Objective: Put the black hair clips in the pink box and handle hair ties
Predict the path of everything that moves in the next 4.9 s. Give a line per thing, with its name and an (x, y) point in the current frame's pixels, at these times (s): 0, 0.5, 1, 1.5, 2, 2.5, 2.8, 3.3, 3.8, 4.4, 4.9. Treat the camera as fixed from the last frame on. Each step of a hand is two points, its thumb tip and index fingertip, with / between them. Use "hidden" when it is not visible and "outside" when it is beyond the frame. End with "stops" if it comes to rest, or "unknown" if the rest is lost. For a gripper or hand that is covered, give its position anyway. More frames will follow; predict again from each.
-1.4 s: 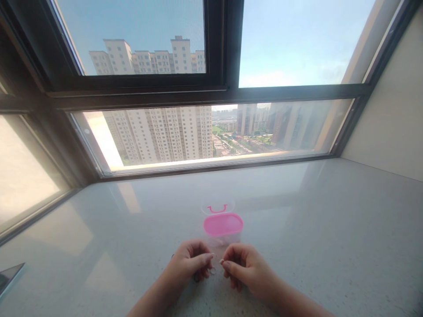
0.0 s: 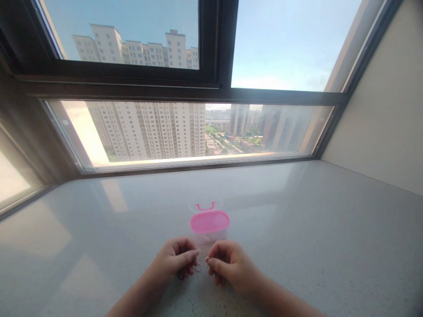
left hand: (201, 251)/(196, 258) (201, 251)/(196, 259) (201, 251)/(197, 257) (199, 252)/(196, 258) (199, 251)/(196, 258) (199, 251)/(197, 258) (200, 251)/(196, 259) (200, 253)/(196, 258) (201, 252)/(197, 259) (201, 255)/(196, 259) (201, 266)/(204, 272)

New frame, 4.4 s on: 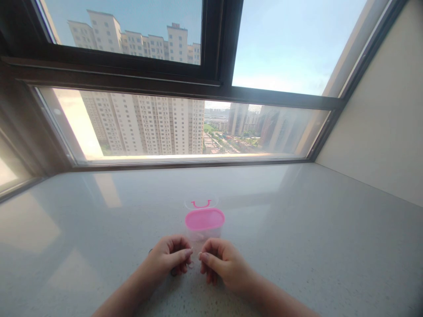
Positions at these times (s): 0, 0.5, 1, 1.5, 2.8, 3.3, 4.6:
small peach hair tie: (200, 255) (200, 258) (202, 260) (201, 258) (189, 242) (191, 212) hidden
left hand: (195, 252)/(190, 256) (194, 263)/(197, 269) (195, 267)/(199, 272) (193, 263)/(200, 266) (185, 246)/(189, 250) (189, 213)/(192, 217) (176, 221)/(176, 223)
right hand: (200, 254)/(203, 260) (198, 259)/(202, 262) (201, 260)/(201, 262) (199, 265)/(194, 264) (206, 259)/(192, 250) (203, 264)/(188, 258) (197, 263)/(191, 256)

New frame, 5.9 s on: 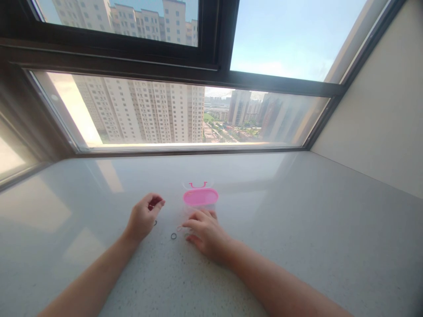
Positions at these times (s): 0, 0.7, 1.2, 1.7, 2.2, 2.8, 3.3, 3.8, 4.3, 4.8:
small pale pink hair tie: (164, 203) (174, 216) (173, 213) (177, 210) (180, 217) (182, 218) stops
small pale hair tie: hidden hidden (192, 226) (197, 224) (198, 224) (198, 220) (196, 222) (195, 224) (195, 226) (195, 228)
left hand: (165, 201)/(163, 203) (176, 217)/(175, 220) (174, 214)/(174, 217) (177, 211)/(179, 208) (181, 216)/(179, 220) (183, 219)/(182, 223) (183, 217)/(182, 224) (184, 219)/(182, 226) stops
right hand: (189, 238)/(185, 232) (192, 231)/(189, 233) (196, 227)/(191, 228) (197, 226)/(195, 226) (197, 222)/(199, 231) (198, 222)/(197, 224) (197, 224)/(196, 227) (195, 225)/(197, 230) (195, 227)/(198, 231) (196, 232)/(197, 235)

